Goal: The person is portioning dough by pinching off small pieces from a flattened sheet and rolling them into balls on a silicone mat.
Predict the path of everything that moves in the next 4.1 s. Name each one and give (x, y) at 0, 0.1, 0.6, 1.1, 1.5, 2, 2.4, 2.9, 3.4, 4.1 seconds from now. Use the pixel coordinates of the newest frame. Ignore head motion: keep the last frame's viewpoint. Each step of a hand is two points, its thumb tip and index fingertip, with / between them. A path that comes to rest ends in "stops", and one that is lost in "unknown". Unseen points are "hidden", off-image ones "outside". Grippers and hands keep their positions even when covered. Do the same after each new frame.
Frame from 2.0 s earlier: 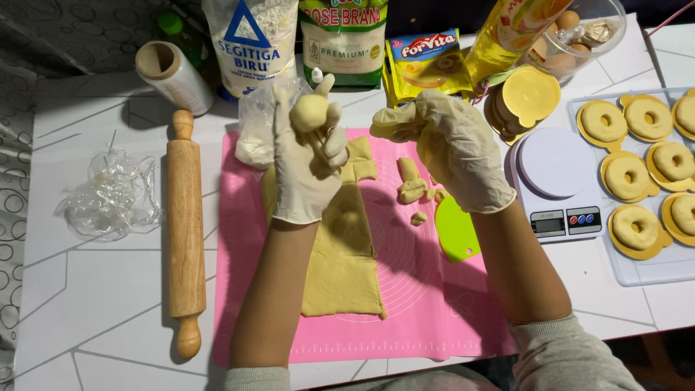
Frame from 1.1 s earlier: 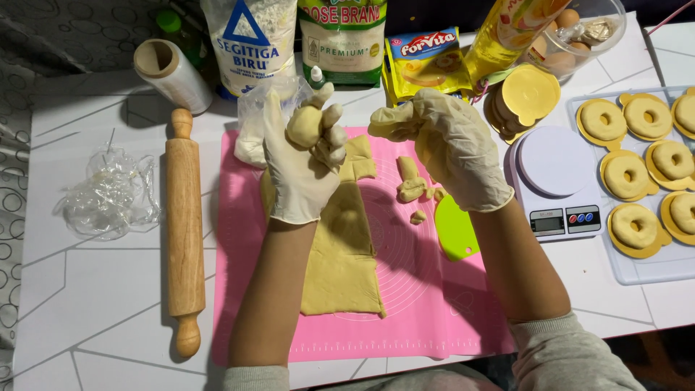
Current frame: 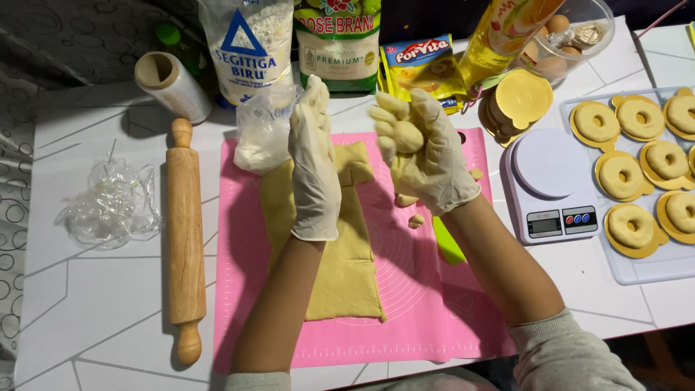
small yellow dough piece: (406, 137) (422, 135) (425, 133) (418, 136) (412, 149) (422, 132) (414, 118) (417, 139) (408, 146) (322, 145)
left hand: (310, 109)/(326, 87) (297, 110)/(320, 86) (293, 110)/(317, 86) (290, 109)/(315, 88) (289, 111)/(314, 90) (298, 113)/(323, 93) (299, 111)/(322, 94) (299, 112)/(322, 94) (308, 118)/(330, 99) (304, 113)/(330, 117)
right hand: (421, 95)/(389, 104) (428, 88)/(430, 131) (434, 86)/(427, 114) (427, 86)/(406, 113) (413, 97)/(387, 105) (431, 91)/(418, 124) (423, 83)/(371, 90) (431, 87)/(395, 90) (422, 95)/(380, 125) (460, 84)/(414, 82)

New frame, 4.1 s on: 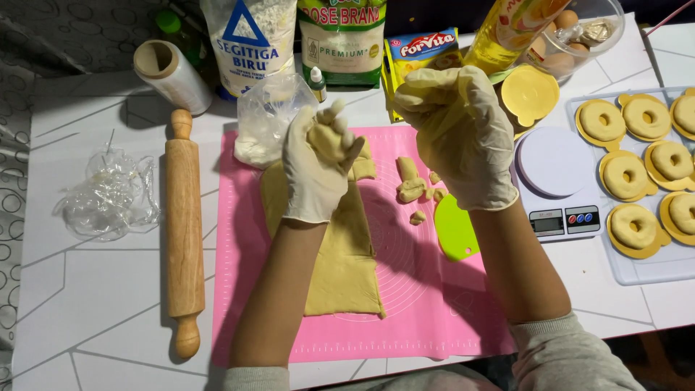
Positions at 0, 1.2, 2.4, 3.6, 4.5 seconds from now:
small yellow dough piece: (325, 139) (317, 121) (316, 137) (323, 143) (310, 137)
left hand: (307, 105)/(333, 111) (294, 101)/(326, 91) (293, 103)/(326, 100) (302, 108)/(327, 113) (293, 109)/(326, 97)
right hand: (470, 79)/(422, 76) (448, 81)/(453, 91) (439, 79)/(442, 92) (436, 84)/(430, 91) (404, 98)/(390, 105)

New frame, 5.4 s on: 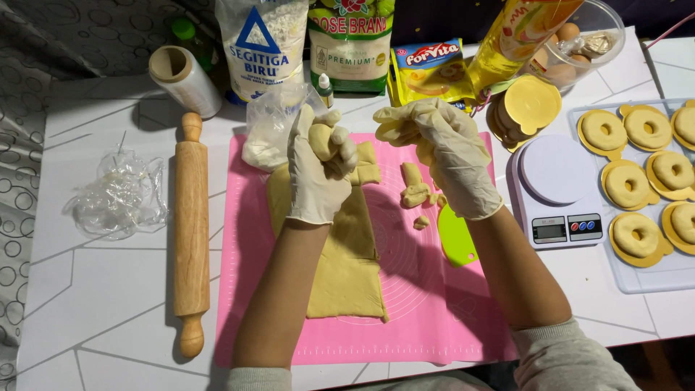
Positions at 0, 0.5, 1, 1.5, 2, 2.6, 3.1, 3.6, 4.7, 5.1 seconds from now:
small yellow dough piece: (323, 140) (332, 124) (326, 136) (315, 137) (336, 129) (327, 112) (316, 135) (334, 124) (309, 135) (317, 140)
left hand: (299, 113)/(334, 110) (309, 105)/(330, 85) (294, 106)/(325, 91) (288, 119)/(325, 102) (299, 108)/(338, 92) (312, 111)/(328, 88) (292, 106)/(331, 96) (314, 108)/(335, 93) (284, 111)/(312, 111) (300, 107)/(322, 110)
right hand: (408, 105)/(402, 112) (406, 106)/(398, 114) (407, 107)/(397, 114) (404, 107)/(394, 114) (396, 112)/(386, 116) (411, 103)/(398, 113) (407, 106)/(395, 114) stops

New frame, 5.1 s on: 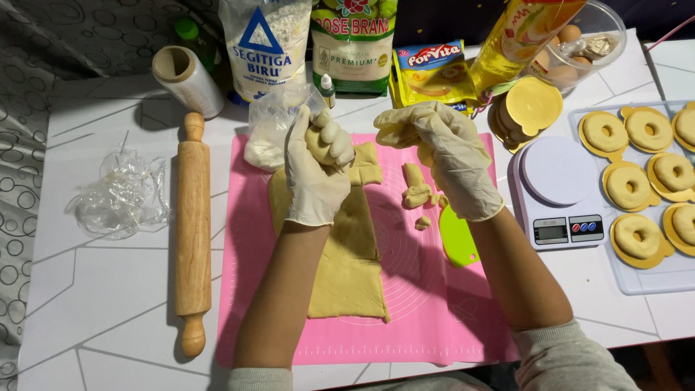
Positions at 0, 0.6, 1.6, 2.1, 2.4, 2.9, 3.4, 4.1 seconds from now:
small yellow dough piece: (319, 141) (388, 122) (398, 232) (406, 242) (408, 242) (398, 221) (378, 207) (373, 195)
left hand: (303, 108)/(325, 111) (323, 100)/(366, 81) (373, 202)/(369, 145) (371, 206)/(359, 128) (338, 178)/(346, 111) (389, 160)/(377, 112) (339, 147)/(360, 97) (338, 136)/(387, 106)
right hand: (405, 107)/(395, 114) (378, 124)/(375, 101) (426, 227)/(416, 180) (426, 190)/(390, 151) (436, 213)/(406, 133) (368, 171)/(363, 112) (407, 151)/(425, 124) (454, 139)/(434, 103)

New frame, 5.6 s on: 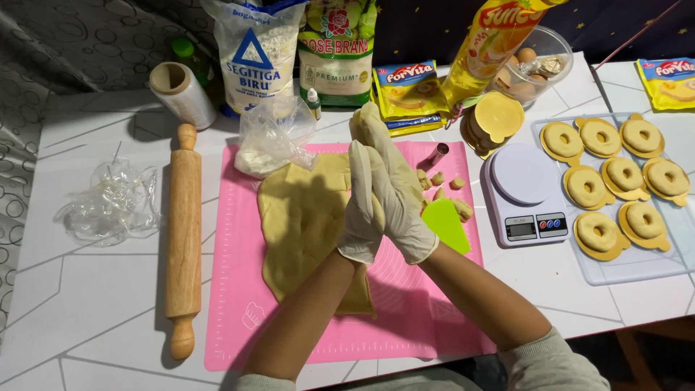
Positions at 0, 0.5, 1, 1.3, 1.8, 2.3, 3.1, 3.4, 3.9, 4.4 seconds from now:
small yellow dough piece: (377, 211) (357, 193) (374, 190) (351, 188) (365, 209) (353, 194) (359, 196) (369, 210) (354, 196) (361, 205)
left hand: (364, 184)/(359, 153) (331, 150)/(339, 130) (354, 138)/(400, 146) (332, 131)/(384, 132) (361, 144)/(349, 115) (352, 153)/(364, 130) (324, 130)/(364, 114) (352, 158)/(358, 136) (374, 169)/(352, 130) (355, 143)/(401, 149)
right hand: (375, 152)/(374, 113) (360, 187)/(351, 171) (368, 207)/(366, 190) (370, 144)/(364, 119) (355, 153)/(362, 123) (353, 191)/(347, 161) (375, 152)/(369, 119) (355, 156)/(358, 119) (348, 183)/(342, 160) (356, 200)/(343, 182)

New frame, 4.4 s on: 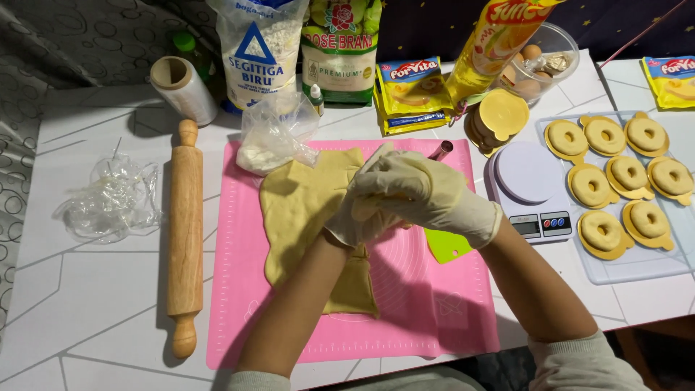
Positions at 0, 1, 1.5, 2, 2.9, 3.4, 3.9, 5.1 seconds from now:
small yellow dough piece: (367, 204) (349, 199) (365, 198) (362, 181) (366, 184) (359, 191) (355, 198) (354, 191)
left hand: (361, 141)/(408, 148) (330, 135)/(355, 123) (338, 138)/(365, 131) (351, 135)/(393, 137) (355, 149)/(350, 130) (339, 139)/(372, 140) (339, 138)/(373, 124) (337, 148)/(368, 141)
right hand: (363, 199)/(351, 180) (352, 180)/(339, 150) (381, 198)/(380, 181) (375, 155)/(366, 127) (379, 180)/(366, 171) (366, 160)/(353, 134) (377, 140)/(359, 122) (369, 151)/(359, 125)

